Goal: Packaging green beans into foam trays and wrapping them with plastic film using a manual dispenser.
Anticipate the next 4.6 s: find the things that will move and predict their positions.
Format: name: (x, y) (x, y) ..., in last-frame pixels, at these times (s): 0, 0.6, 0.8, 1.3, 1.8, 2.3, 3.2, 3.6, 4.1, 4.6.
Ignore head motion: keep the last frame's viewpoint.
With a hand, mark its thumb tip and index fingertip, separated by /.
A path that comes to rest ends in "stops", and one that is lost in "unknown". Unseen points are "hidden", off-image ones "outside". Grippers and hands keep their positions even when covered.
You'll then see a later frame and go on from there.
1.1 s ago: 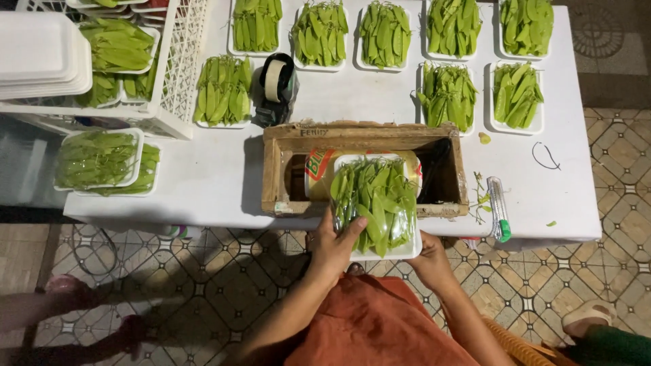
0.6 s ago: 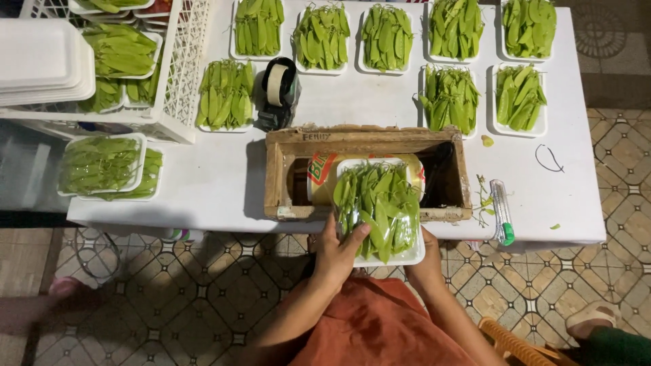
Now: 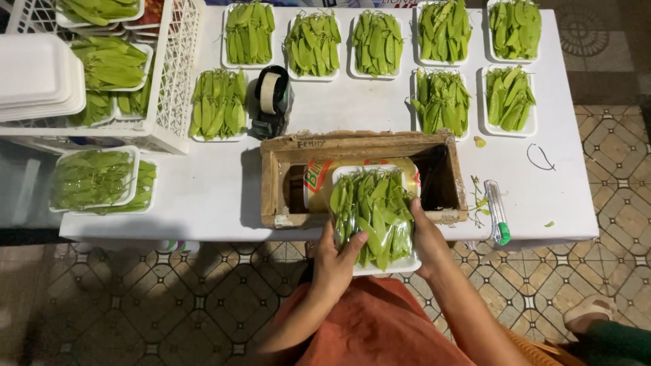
foam tray of green beans: (374, 219) (377, 225) (374, 226) (374, 266) (374, 304) (374, 310) (377, 311) (381, 311) stops
clear and green utility knife: (496, 212) (496, 212) (496, 212) (496, 212) (496, 212) (497, 208) (503, 196) (439, 159) (448, 184) (365, 207)
left hand: (369, 232)/(339, 214) (357, 251)/(339, 218) (371, 258)/(356, 230) (374, 306)/(354, 272) (373, 344)/(353, 306) (372, 344)/(358, 314) (373, 341)/(358, 313) (379, 345)/(363, 312) (375, 351)/(356, 316) (374, 347)/(359, 321)
right hand: (422, 199)/(404, 206) (430, 233)/(425, 205) (426, 236)/(423, 209) (429, 272)/(412, 240) (429, 311)/(415, 279) (494, 213)/(507, 212) (514, 211)/(504, 208) (458, 175)/(461, 189) (458, 203)/(456, 207) (391, 222)/(380, 203)

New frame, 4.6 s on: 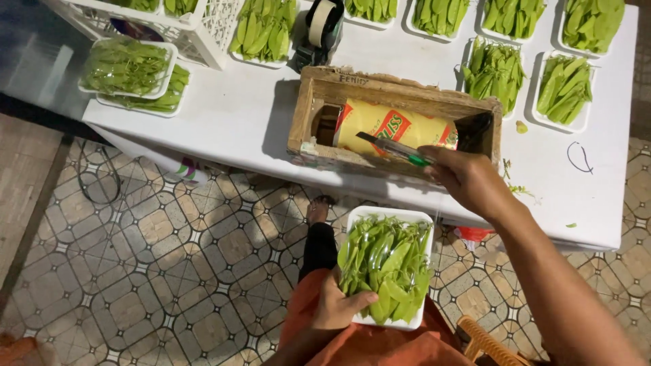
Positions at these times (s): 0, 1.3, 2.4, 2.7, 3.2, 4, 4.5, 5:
foam tray of green beans: (387, 267) (383, 268) (384, 270) (383, 270) (379, 266) (368, 261) (371, 242) (370, 212)
clear and green utility knife: (402, 151) (455, 177) (461, 175) (455, 179) (517, 187) (526, 191) (561, 185) (541, 197)
left hand: (374, 294)/(363, 269) (372, 291)/(363, 265) (373, 290)/(366, 264) (372, 292)/(360, 269) (369, 286)/(361, 263) (357, 283)/(352, 278) (362, 265)/(357, 256) (364, 235)/(360, 227)
right hand: (427, 170)/(419, 150) (494, 188)/(476, 165) (490, 193)/(474, 166) (487, 190)/(467, 168) (553, 199)/(537, 175) (557, 212)/(545, 192) (564, 190)/(559, 204) outside/(636, 201)

